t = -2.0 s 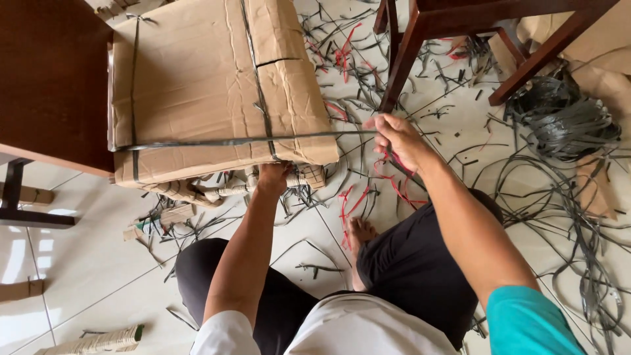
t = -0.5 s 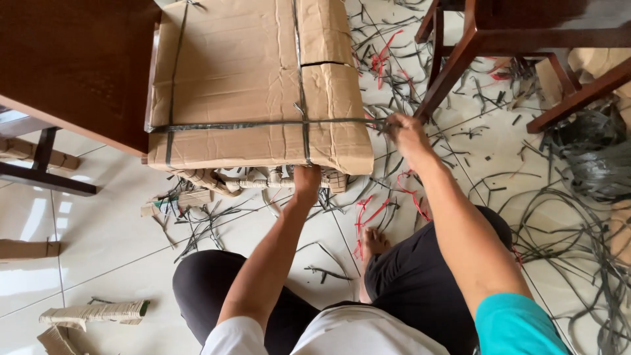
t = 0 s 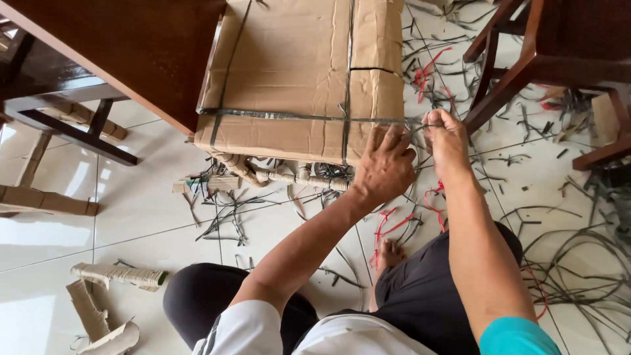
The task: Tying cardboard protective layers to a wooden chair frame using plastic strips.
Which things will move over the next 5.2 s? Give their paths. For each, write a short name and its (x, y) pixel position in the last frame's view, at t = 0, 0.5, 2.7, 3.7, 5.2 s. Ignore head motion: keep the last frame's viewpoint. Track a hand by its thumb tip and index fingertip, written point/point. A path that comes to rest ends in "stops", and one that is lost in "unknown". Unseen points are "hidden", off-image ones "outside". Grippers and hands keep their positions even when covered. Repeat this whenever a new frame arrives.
dark grey plastic strip: (385, 121) (383, 129) (421, 148) (409, 132) (399, 118)
left hand: (413, 164)/(408, 159) (386, 182)/(385, 163) (405, 140)/(397, 153) (406, 124)/(400, 127) (401, 124)/(389, 129)
right hand: (430, 113)/(423, 122) (419, 129)/(416, 139) outside (442, 112)/(431, 124) (403, 131)/(403, 116)

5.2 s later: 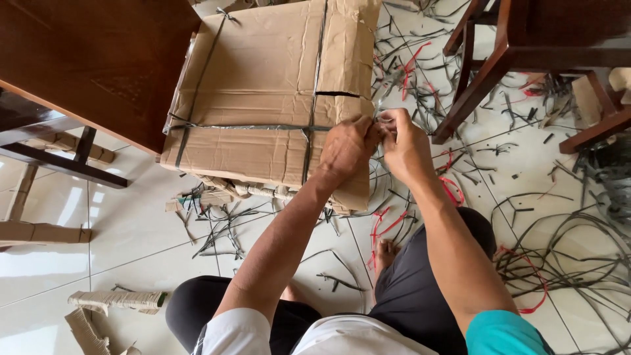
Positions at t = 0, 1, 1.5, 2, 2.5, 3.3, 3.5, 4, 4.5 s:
dark grey plastic strip: (378, 122) (365, 125) (371, 131) (369, 130) (363, 138) (361, 140) (357, 138) (352, 139) (349, 138)
left hand: (381, 127)/(369, 134) (364, 133)/(358, 105) (369, 143)/(364, 134) (369, 143)/(367, 135) (341, 140)/(339, 150) (348, 143)/(347, 146) (339, 126)/(342, 141) (331, 141)/(326, 160) (304, 153)/(301, 181)
right hand: (382, 135)/(382, 120) (374, 135)/(371, 134) (374, 128)/(374, 134) (375, 128)/(373, 132) (379, 129)/(386, 139) (398, 114)/(389, 137) (397, 108)/(389, 131) (388, 107)/(389, 124) (390, 108)/(388, 124)

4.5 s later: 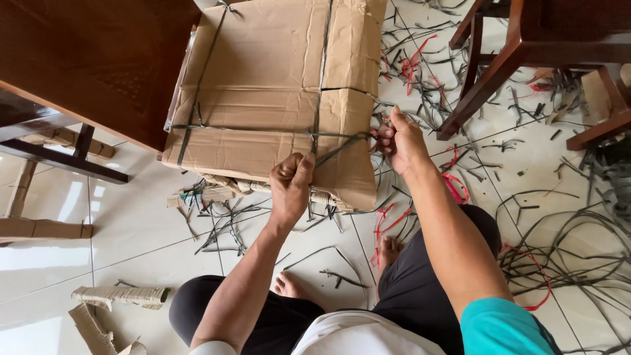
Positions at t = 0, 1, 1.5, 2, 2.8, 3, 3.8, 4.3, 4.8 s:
dark grey plastic strip: (355, 137) (338, 139) (375, 145) (371, 145) (378, 139) (371, 141) (379, 138) (374, 140) (373, 135)
left hand: (310, 153)/(306, 181) (406, 82)/(397, 108) (429, 56)/(416, 86) (438, 67)/(409, 74) (371, 138)/(373, 139) (374, 135)/(376, 135) (378, 136)/(376, 138) (374, 133)/(372, 136) (372, 132)/(372, 127)
right hand: (396, 105)/(394, 122) (388, 115)/(386, 134) (400, 123)/(395, 141) (382, 126)/(380, 142) (410, 125)/(401, 123) (397, 122)/(390, 130) (411, 95)/(408, 82) (377, 141)/(371, 134) (371, 136)/(365, 138)

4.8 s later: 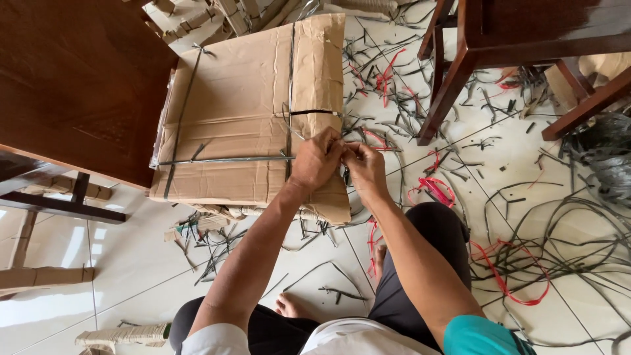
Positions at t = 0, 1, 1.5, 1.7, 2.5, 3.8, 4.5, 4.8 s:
dark grey plastic strip: (342, 149) (340, 153) (336, 152) (337, 154) (333, 158) (341, 154) (335, 156) (332, 158)
left hand: (341, 146)/(341, 141) (340, 157)/(336, 131) (335, 156)/(330, 135) (332, 157)/(327, 137) (333, 164)/(329, 160) (336, 161)/(336, 157) (324, 184)/(323, 167) (333, 217)/(320, 187)
right hand: (339, 150)/(335, 152) (345, 147)/(347, 148) (339, 156)/(337, 152) (337, 158)/(337, 153) (338, 151)/(332, 159) (364, 137)/(359, 154) (339, 158)/(328, 166) (318, 183)/(310, 181)

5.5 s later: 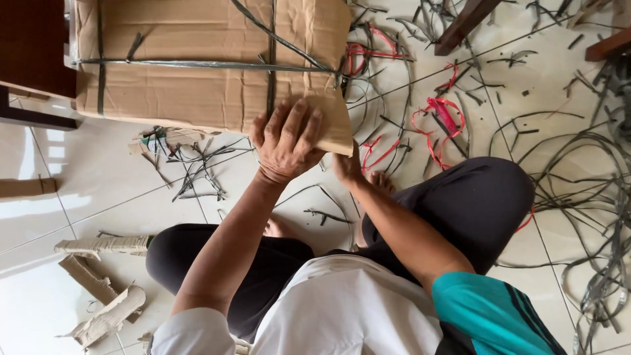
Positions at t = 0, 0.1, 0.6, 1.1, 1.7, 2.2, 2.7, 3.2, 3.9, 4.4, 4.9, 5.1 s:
dark grey plastic strip: (337, 73) (338, 77) (340, 84) (340, 68) (338, 156) (286, 66) (323, 84) (319, 102) (358, 107) (247, 153) (227, 165) (225, 156)
left hand: (327, 137)/(323, 112) (326, 138)/(324, 114) (323, 145)/(321, 112) (319, 136)/(321, 109) (318, 183)/(320, 167) (278, 130)/(289, 122) (264, 122)/(278, 120) (309, 158)/(314, 147) (253, 157)/(253, 157) (242, 156)/(248, 158) (219, 170)/(222, 169) (210, 170)/(212, 170)
right hand: (334, 138)/(331, 134) (336, 142)/(338, 130) (349, 163)/(357, 140) (310, 205)/(313, 205) (394, 108)/(396, 114) (338, 145)/(343, 105) (350, 121)/(339, 133) (323, 138)/(326, 153) (504, 49)/(486, 70) (257, 160)/(242, 140) (234, 164)/(232, 163) (240, 149)/(238, 147)

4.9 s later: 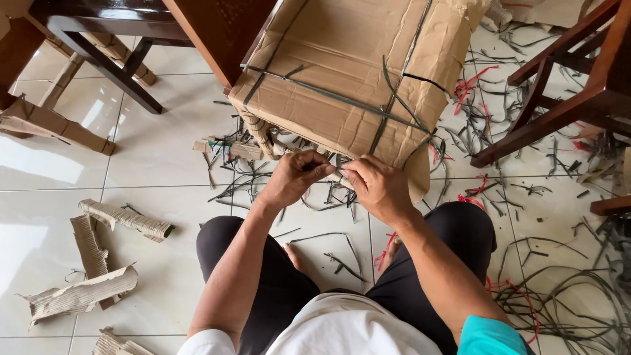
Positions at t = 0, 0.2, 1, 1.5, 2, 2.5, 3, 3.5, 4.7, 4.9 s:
dark grey plastic strip: (338, 169) (338, 162) (335, 58) (332, 19) (298, 34) (283, 44) (265, 48) (256, 49) (334, 124) (319, 129)
left hand: (331, 170)/(330, 171) (321, 169)/(320, 170) (210, 132)/(220, 134) (197, 134)/(207, 134) (201, 132)/(210, 133) (205, 128)/(213, 129) (197, 108)/(203, 107) (221, 96)/(225, 92) (235, 99)/(239, 96) (240, 95)/(245, 92)
right hand: (346, 169)/(344, 168) (354, 160)/(352, 159) (366, 60)/(363, 59) (354, 30)/(347, 32) (323, 45)/(316, 43) (305, 49)/(301, 48) (280, 47)/(278, 52) (272, 52)/(270, 53) (393, 182)/(422, 156) (385, 200)/(393, 181)

